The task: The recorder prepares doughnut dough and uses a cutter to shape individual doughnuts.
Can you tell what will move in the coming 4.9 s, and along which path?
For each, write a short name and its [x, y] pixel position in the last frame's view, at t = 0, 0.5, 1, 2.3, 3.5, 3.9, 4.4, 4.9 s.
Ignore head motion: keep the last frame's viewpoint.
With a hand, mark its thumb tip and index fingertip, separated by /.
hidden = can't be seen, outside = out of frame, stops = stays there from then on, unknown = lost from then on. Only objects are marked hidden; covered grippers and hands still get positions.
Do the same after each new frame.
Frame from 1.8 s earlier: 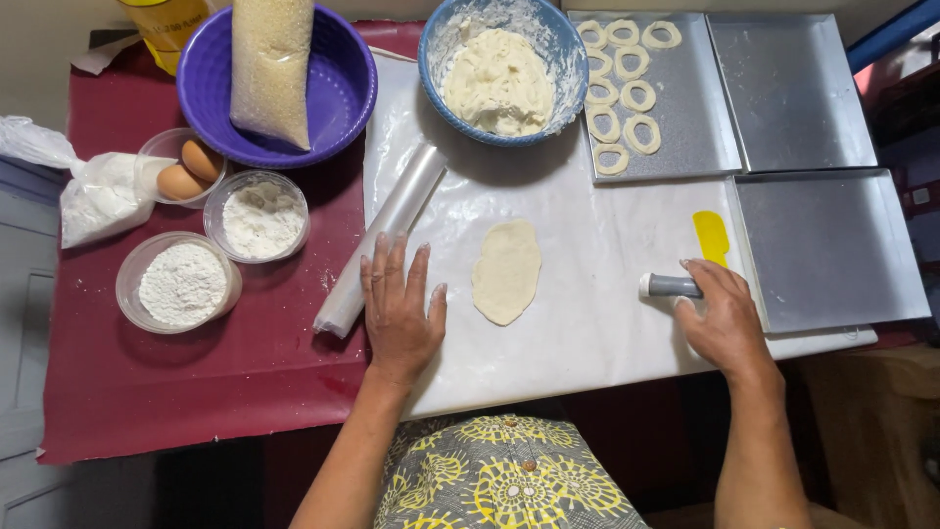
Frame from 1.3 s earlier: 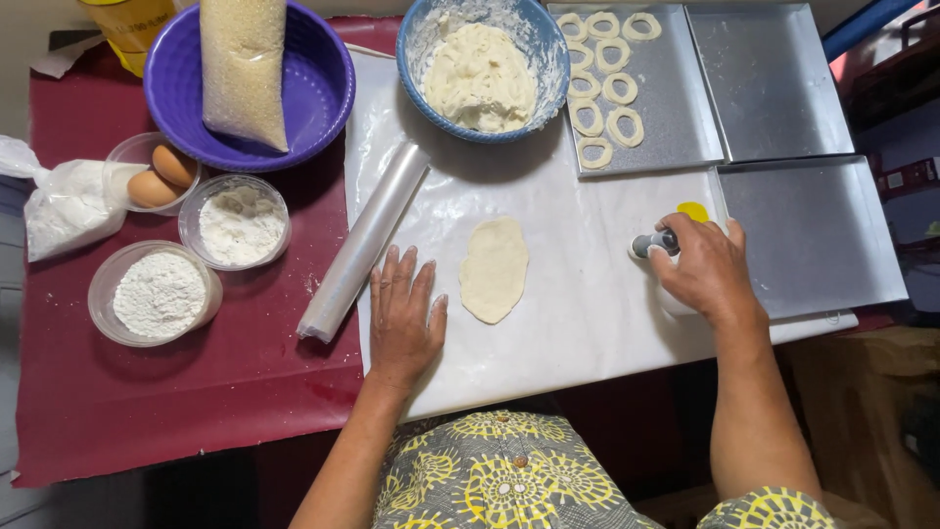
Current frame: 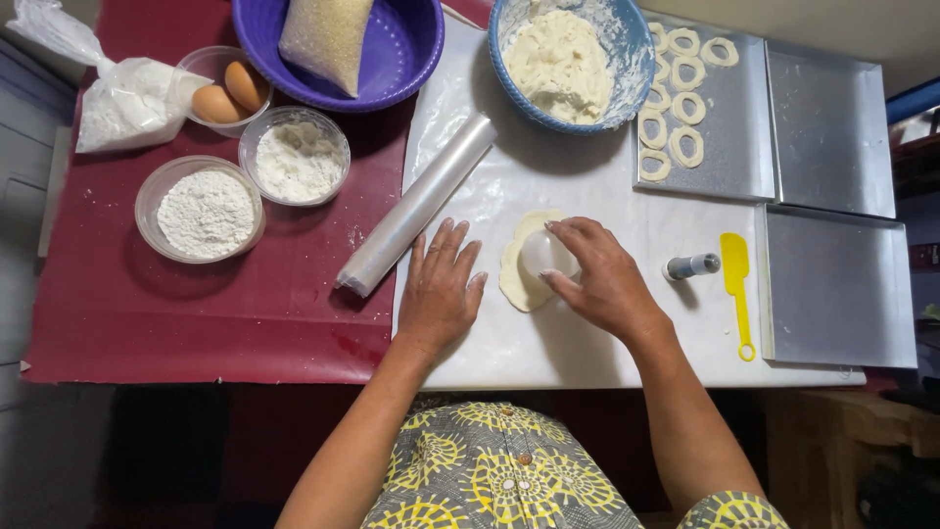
translucent white plastic cup: [546, 256] [542, 248] [535, 253] [536, 258] [545, 256] [548, 254] [637, 302] [655, 323]
left hand: [482, 278]/[475, 245] [482, 277]/[476, 246] [512, 302]/[477, 234] [516, 324]/[478, 230] [525, 323]/[487, 233] stops
right hand: [548, 278]/[551, 227] [544, 259]/[549, 212] [552, 285]/[528, 226] [547, 288]/[534, 231] [546, 284]/[536, 223] [540, 279]/[552, 222] [637, 327]/[637, 266] [647, 344]/[670, 293]

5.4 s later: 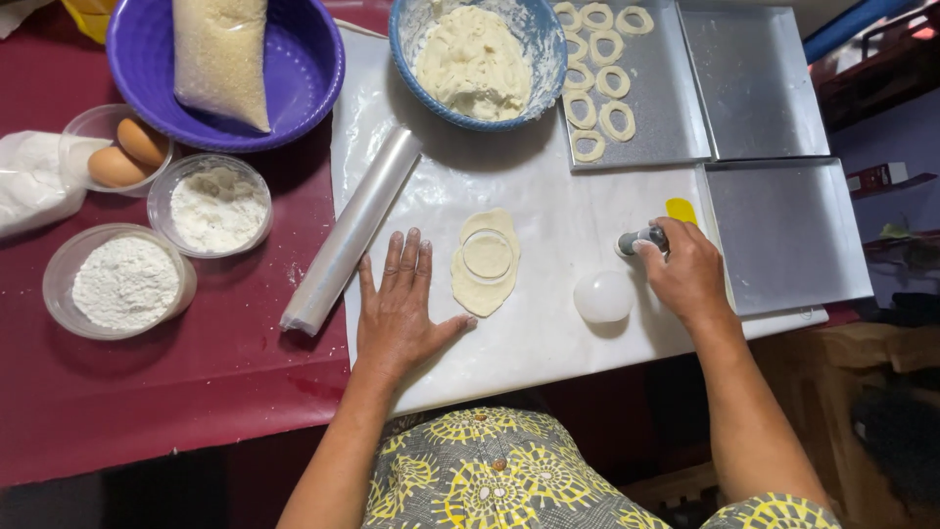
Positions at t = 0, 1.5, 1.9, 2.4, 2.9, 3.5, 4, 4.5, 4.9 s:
small grey tube cutter: [642, 242] [494, 252] [490, 255] [491, 255] [490, 255] [504, 248] [615, 248] [628, 251] [628, 251]
left hand: [474, 325]/[422, 241] [476, 323]/[426, 243] [474, 324]/[425, 244] [475, 323]/[425, 245] [475, 324]/[427, 245] [477, 324]/[432, 245] [476, 306]/[438, 244] stops
right hand: [643, 247]/[658, 224] [502, 260]/[499, 235] [505, 257]/[511, 246] [494, 255]/[514, 245] [498, 256]/[511, 247] [512, 252]/[513, 234] [619, 254]/[624, 231] [515, 270]/[498, 262] [507, 267]/[505, 264]

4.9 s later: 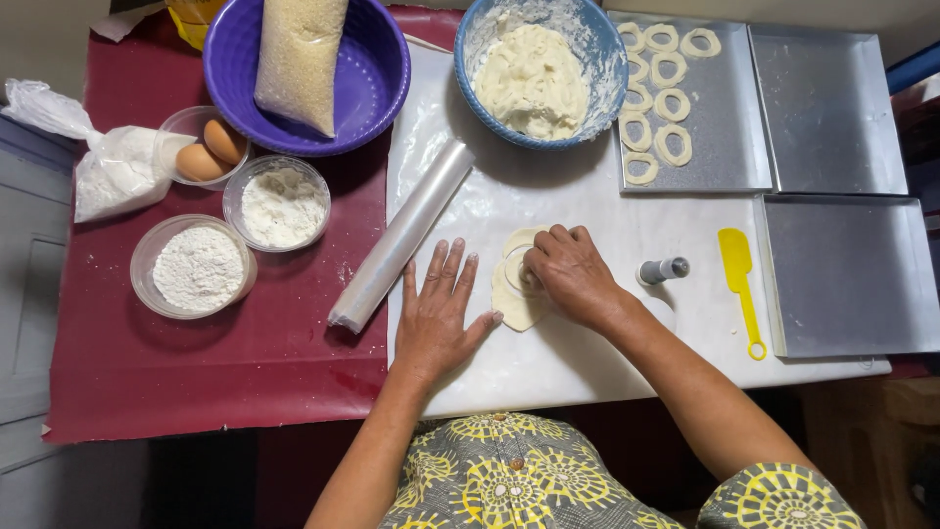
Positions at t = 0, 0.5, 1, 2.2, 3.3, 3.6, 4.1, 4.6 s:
piece of pale dough: [515, 284] [515, 284] [522, 300] [530, 312] [513, 321] [516, 322] [517, 343] [482, 317]
small dough disc: [529, 273] [508, 349] [507, 349] [507, 349] hidden hidden hidden hidden
left hand: [501, 317]/[473, 255] [491, 307]/[476, 259] [515, 247]/[518, 221] [515, 323]/[522, 302] [497, 332]/[502, 298] [503, 339]/[508, 303] [513, 364]/[513, 330] [475, 333]/[478, 314]
right hand: [538, 278]/[537, 274] [513, 354]/[514, 347] [551, 249]/[546, 224] [548, 328]/[550, 312] [522, 346]/[530, 319] [523, 337]/[531, 305] [523, 360]/[531, 342] [496, 334]/[496, 320]

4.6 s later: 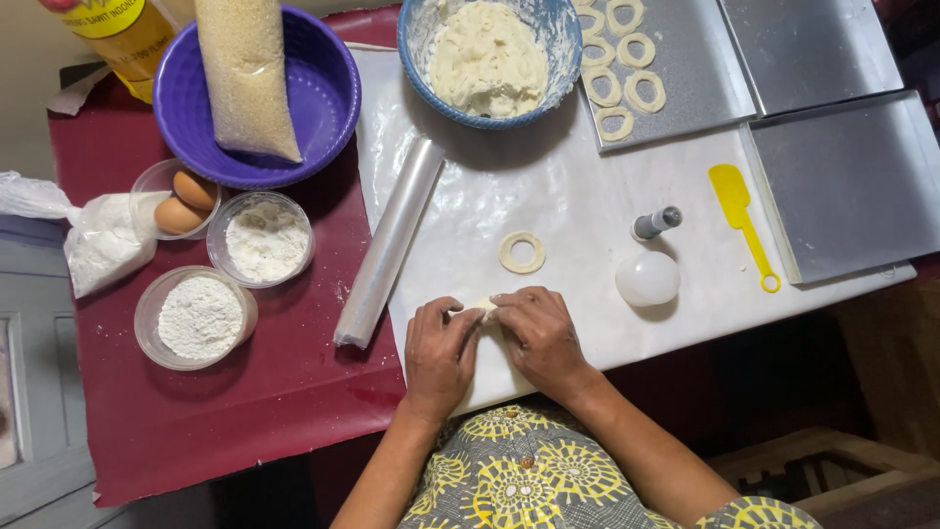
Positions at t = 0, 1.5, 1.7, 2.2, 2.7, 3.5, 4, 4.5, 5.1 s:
dough ring: [521, 253] [519, 254] [518, 255] [521, 259] [525, 253] [523, 257] [542, 261] [643, 185] [723, 31]
left hand: [478, 329]/[477, 310] [514, 246]/[507, 244] [509, 245]/[504, 235] [512, 252]/[509, 247] [513, 254]/[513, 247] [515, 252]/[516, 244] [527, 256]/[534, 240] [627, 161]/[626, 158] [716, 17]/[713, 12]
right hand: [498, 326]/[495, 313] [526, 248]/[525, 233] [529, 251]/[527, 239] [532, 255]/[531, 245] [539, 251]/[537, 240] [537, 261]/[538, 250] [557, 271]/[554, 256] [657, 189]/[654, 175] [731, 32]/[728, 30]

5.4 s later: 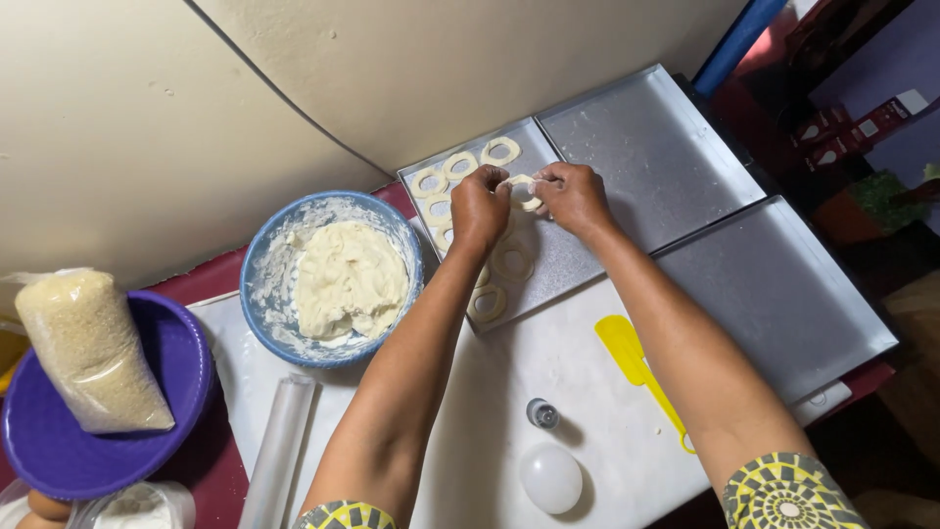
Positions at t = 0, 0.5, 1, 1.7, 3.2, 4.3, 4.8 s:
dough ring: [524, 191] [520, 192] [517, 190] [516, 198] [514, 190] [481, 186] [481, 186]
left hand: [506, 184]/[502, 174] [501, 187]/[503, 176] [501, 189]/[498, 175] [502, 198]/[507, 185] [505, 227]/[513, 192] [493, 284]/[502, 249] outside/[323, 506]
right hand: [532, 187]/[533, 183] [530, 183]/[533, 179] [523, 185]/[525, 178] [524, 193]/[533, 186] [529, 194]/[521, 180] [548, 167]/[539, 161] [510, 304]/[501, 286]

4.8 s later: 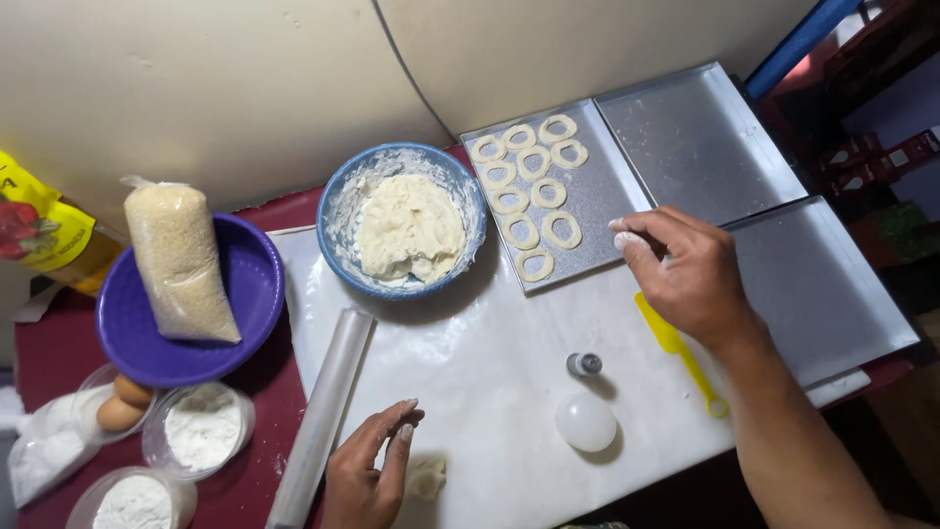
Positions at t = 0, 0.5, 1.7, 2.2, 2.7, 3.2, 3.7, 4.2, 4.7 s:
piece of pale dough: [426, 476] [403, 476] [416, 250] [425, 241] [419, 247] [399, 286] [413, 321] [411, 351] hidden
left hand: [406, 432]/[412, 405] [399, 489]/[389, 444] [410, 235]/[414, 213] [423, 244]/[430, 234] [437, 246]/[417, 227] [372, 233]/[414, 218] [410, 267]/[430, 250] [402, 299]/[427, 289] [385, 406]/[432, 355]
right hand: [626, 239]/[619, 223] [412, 493]/[396, 437] [441, 247]/[442, 241] [430, 239]/[442, 234] [421, 265]/[421, 256] [410, 281]/[393, 256] [421, 310]/[422, 290] [411, 362]/[410, 337] [395, 400]/[402, 333]

